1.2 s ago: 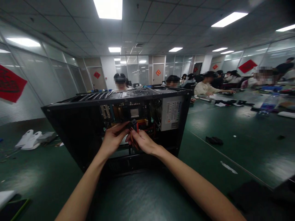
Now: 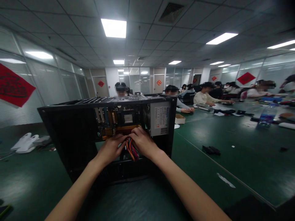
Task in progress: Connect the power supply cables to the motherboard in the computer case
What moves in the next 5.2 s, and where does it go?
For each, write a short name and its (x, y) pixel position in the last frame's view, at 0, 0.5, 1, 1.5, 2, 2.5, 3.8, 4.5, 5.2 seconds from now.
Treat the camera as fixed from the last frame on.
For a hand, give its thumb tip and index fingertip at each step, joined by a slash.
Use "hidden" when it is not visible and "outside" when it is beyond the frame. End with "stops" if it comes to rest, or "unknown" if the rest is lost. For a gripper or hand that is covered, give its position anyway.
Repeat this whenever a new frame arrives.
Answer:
left hand: (126, 141)/(131, 136) (125, 139)/(129, 136) (125, 140)/(128, 139) (124, 139)/(126, 140) (124, 139)/(126, 139) (125, 140)/(127, 138) (125, 139)/(128, 138) (120, 154)/(122, 152) (121, 177)/(122, 161)
right hand: (133, 139)/(129, 137) (139, 140)/(136, 139) (138, 143)/(136, 141) (137, 144)/(135, 142) (133, 140)/(131, 140) (132, 139)/(130, 138) (136, 137)/(133, 138) (139, 144)/(143, 145) (144, 162)/(152, 157)

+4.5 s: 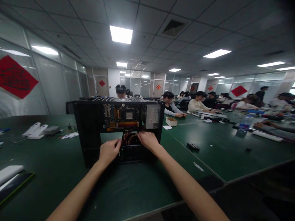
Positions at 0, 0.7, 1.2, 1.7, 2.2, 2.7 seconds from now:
left hand: (122, 141)/(123, 140) (122, 155)/(123, 146) (121, 158)/(123, 147) (121, 154)/(116, 151) (118, 153)/(116, 150) (115, 139)/(114, 146)
right hand: (137, 136)/(140, 137) (139, 149)/(146, 146) (140, 151)/(145, 149) (140, 149)/(145, 148) (142, 150)/(143, 145) (147, 148)/(153, 147)

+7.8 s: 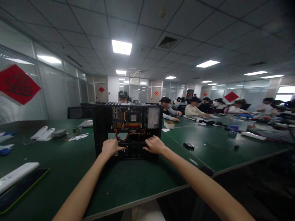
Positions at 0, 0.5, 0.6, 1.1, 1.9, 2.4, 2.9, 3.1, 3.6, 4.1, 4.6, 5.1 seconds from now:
left hand: (126, 147)/(115, 147) (129, 145)/(119, 145) (130, 144)/(120, 144) (129, 141)/(121, 142) (121, 128)/(123, 122) (121, 129)/(123, 123) (121, 128)/(124, 124) (122, 128)/(125, 124) (123, 127)/(125, 124) (122, 128)/(125, 124) (122, 128)/(125, 123) (123, 128)/(124, 127)
right hand: (143, 146)/(148, 142) (143, 138)/(146, 139) (143, 137)/(146, 139) (143, 135)/(145, 139) (141, 124)/(139, 121) stops

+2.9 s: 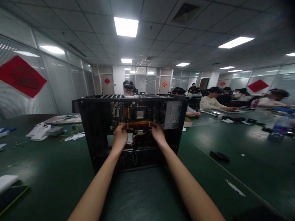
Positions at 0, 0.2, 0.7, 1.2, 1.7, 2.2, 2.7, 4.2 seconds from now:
multicolored power cable bundle with black connector: (137, 135) (137, 135) (137, 135) (137, 135) (137, 135) (137, 135) (136, 135) (143, 129)
left hand: (124, 131)/(128, 124) (124, 131)/(129, 125) (126, 130)/(128, 124) (125, 131)/(129, 125) (125, 131)/(129, 125) (126, 132)/(127, 129) (138, 140)/(136, 139) (140, 136)/(143, 111)
right hand: (152, 127)/(148, 123) (152, 126)/(148, 123) (150, 125)/(148, 123) (152, 127)/(148, 124) (151, 127)/(148, 124) (151, 127)/(148, 124) (142, 130)/(143, 122) (141, 119)/(141, 132)

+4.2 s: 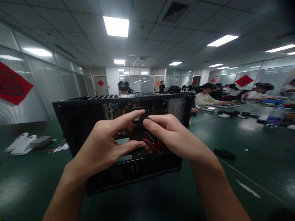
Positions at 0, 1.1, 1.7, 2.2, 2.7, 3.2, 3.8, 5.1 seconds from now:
multicolored power cable bundle with black connector: (145, 135) (148, 132) (146, 137) (144, 137) (146, 133) (152, 130) (137, 128) (139, 143)
left hand: (143, 144)/(143, 112) (143, 140)/(145, 117) (143, 145)/(144, 119) (141, 149)/(140, 125) (142, 137)/(143, 120) (141, 133)/(141, 127) (128, 125)/(131, 118) (135, 138)/(136, 137)
right hand: (142, 123)/(143, 138) (143, 141)/(140, 139) (140, 135)/(138, 142) (139, 147)/(133, 144) (142, 141)/(136, 139) (151, 122)/(143, 130) (145, 121)/(134, 112) (145, 138)/(144, 136)

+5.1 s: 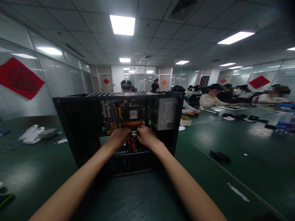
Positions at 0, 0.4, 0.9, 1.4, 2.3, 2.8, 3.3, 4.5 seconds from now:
left hand: (129, 134)/(131, 134) (129, 136)/(132, 135) (128, 136)/(131, 135) (129, 134)/(130, 134) (128, 134)/(129, 134) (129, 134)/(131, 134) (130, 134)/(131, 134) (129, 144)/(124, 153)
right hand: (139, 135)/(138, 134) (138, 136)/(138, 134) (139, 136)/(138, 134) (138, 137)/(138, 135) (138, 134)/(135, 133) (138, 133)/(136, 132) (140, 133)/(138, 134) (150, 151)/(156, 152)

